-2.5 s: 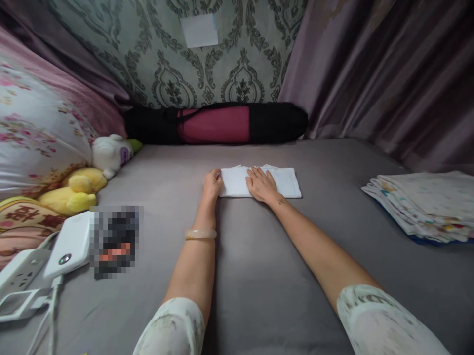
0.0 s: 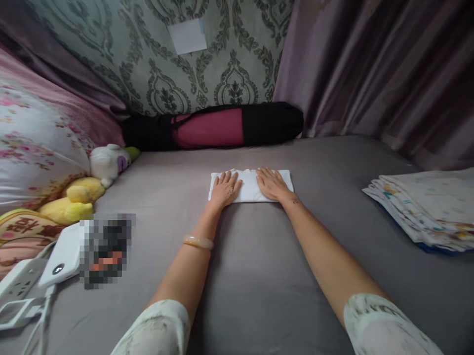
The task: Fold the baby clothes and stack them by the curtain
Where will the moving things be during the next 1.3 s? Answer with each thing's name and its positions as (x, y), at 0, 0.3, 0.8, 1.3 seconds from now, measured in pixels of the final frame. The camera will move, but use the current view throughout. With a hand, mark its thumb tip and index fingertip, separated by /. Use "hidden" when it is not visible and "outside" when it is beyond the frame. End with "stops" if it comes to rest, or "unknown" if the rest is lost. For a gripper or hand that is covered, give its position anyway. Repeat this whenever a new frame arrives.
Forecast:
left hand: (240, 183)/(237, 174) (239, 181)/(234, 173) (227, 176)/(227, 174) (225, 166)/(222, 164)
right hand: (258, 178)/(256, 170) (269, 173)/(268, 168) (274, 173)/(273, 171) (281, 166)/(281, 166)

